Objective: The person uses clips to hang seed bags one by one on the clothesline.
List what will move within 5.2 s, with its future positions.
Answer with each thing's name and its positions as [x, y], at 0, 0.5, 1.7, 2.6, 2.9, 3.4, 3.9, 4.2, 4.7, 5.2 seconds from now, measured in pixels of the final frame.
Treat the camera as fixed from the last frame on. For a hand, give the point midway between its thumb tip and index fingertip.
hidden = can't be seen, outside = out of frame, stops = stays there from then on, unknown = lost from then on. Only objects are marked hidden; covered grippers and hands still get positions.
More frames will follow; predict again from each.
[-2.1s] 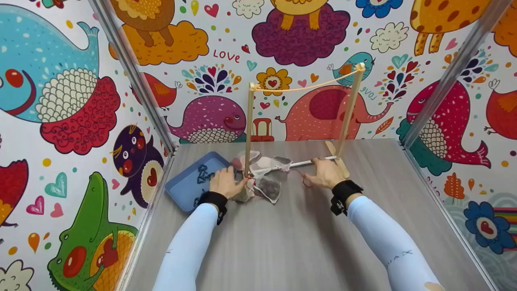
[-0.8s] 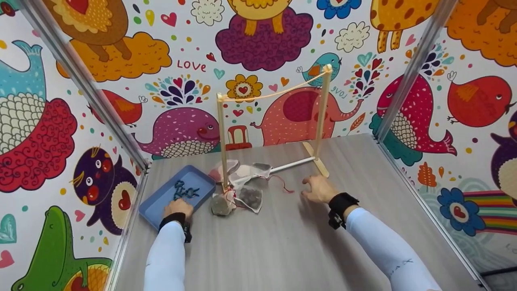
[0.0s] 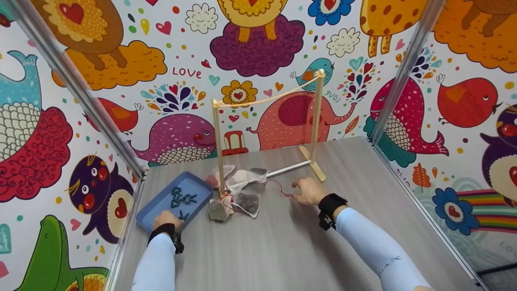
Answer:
mesh bag of green seeds: [219, 209] [219, 209] [219, 209] hidden hidden [228, 175] [246, 164] [240, 152] [230, 134] [236, 135]
dark green clip: [183, 216] hidden [246, 174] [269, 177] [269, 179] [269, 175] [265, 154] [259, 118] [246, 107] [241, 111]
left hand: [177, 225] [176, 210] [250, 185] [235, 205] [227, 207] [224, 185] [237, 147] [234, 125] [224, 110] [232, 111]
right hand: [292, 195] [291, 194] [253, 182] [274, 186] [277, 190] [275, 184] [273, 162] [270, 129] [252, 112] [249, 119]

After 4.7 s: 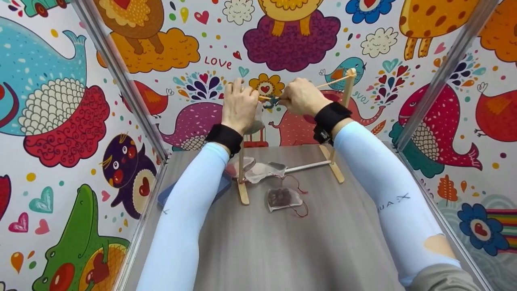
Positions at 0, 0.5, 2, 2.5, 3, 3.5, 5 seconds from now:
mesh bag of green seeds: [254, 125] [260, 127] [269, 136] stops
dark green clip: [272, 101] [267, 104] [268, 119] stops
dark green clip: hidden hidden hidden hidden [196, 187] [232, 172] [292, 173]
left hand: [252, 102] [260, 103] [200, 202] [201, 207] [202, 198] [236, 178] [282, 195]
right hand: [279, 105] [275, 112] [319, 171] [318, 177] [315, 179] [302, 177] [298, 182]

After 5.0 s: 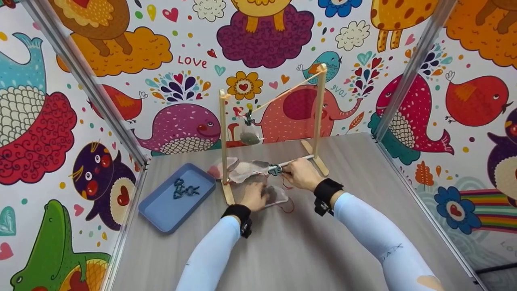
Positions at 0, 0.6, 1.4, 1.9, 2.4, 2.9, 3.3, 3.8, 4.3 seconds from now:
mesh bag of dark brown seeds: [275, 195] [270, 195] [271, 204] [273, 175] [276, 141] [263, 126] [264, 128] [266, 130] [265, 132]
dark green clip: [275, 171] [279, 177] [283, 177] [285, 171] [288, 163] [283, 144] [276, 112] [267, 108] [268, 112]
left hand: [268, 193] [264, 208] [261, 202] [259, 187] [270, 134] [257, 112] [255, 113] [258, 114] [257, 119]
right hand: [282, 179] [291, 186] [294, 185] [295, 180] [297, 171] [292, 152] [288, 120] [277, 110] [276, 118]

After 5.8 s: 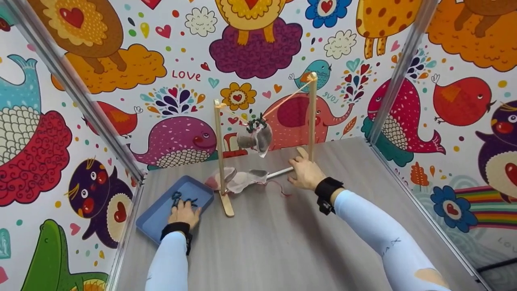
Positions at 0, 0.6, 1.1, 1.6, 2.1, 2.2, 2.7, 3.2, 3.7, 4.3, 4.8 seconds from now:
dark green clip: [191, 203] [191, 204] [188, 217] [185, 217] [192, 197] [196, 193] [238, 184] [260, 188] [271, 185] [287, 193] [288, 193]
left hand: [194, 208] [200, 214] [186, 222] [183, 223] [192, 202] [198, 197] [240, 188] [255, 185] [242, 193] [265, 188] [258, 184]
right hand: [289, 174] [292, 183] [292, 186] [294, 187] [290, 187] [288, 186] [267, 188] [265, 191] [282, 191] [297, 199] [297, 198]

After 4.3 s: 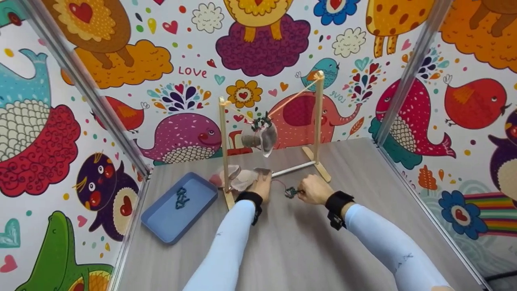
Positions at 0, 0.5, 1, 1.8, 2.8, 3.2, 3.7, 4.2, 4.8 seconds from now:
mesh bag of gray seeds: [262, 172] [257, 172] [257, 178] [245, 138] [248, 140] stops
dark green clip: [291, 192] [292, 192] [286, 184] [272, 129] [248, 120] [246, 122] stops
left hand: [268, 187] [262, 183] [252, 169] [233, 128] [240, 120] [240, 123] [217, 135] [185, 171] [192, 206]
right hand: [300, 199] [300, 198] [294, 191] [281, 137] [257, 125] [257, 127] [287, 132] [303, 153] [303, 174]

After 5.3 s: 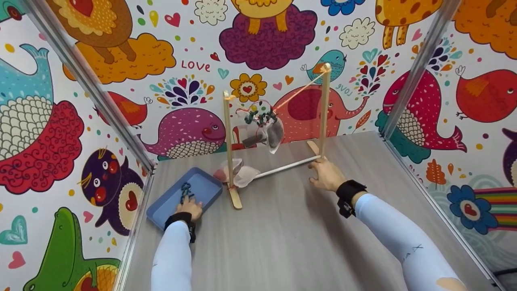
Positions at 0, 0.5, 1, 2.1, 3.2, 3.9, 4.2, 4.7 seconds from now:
dark green clip: [187, 196] [187, 210] [188, 213] [240, 177] [271, 178] [282, 180] [294, 153] [296, 101]
left hand: [198, 203] [189, 215] [184, 219] [242, 188] [240, 186] [248, 176] [272, 170] [293, 128]
right hand: [309, 176] [306, 177] [307, 179] [276, 180] [281, 185] [293, 185] [305, 161] [308, 106]

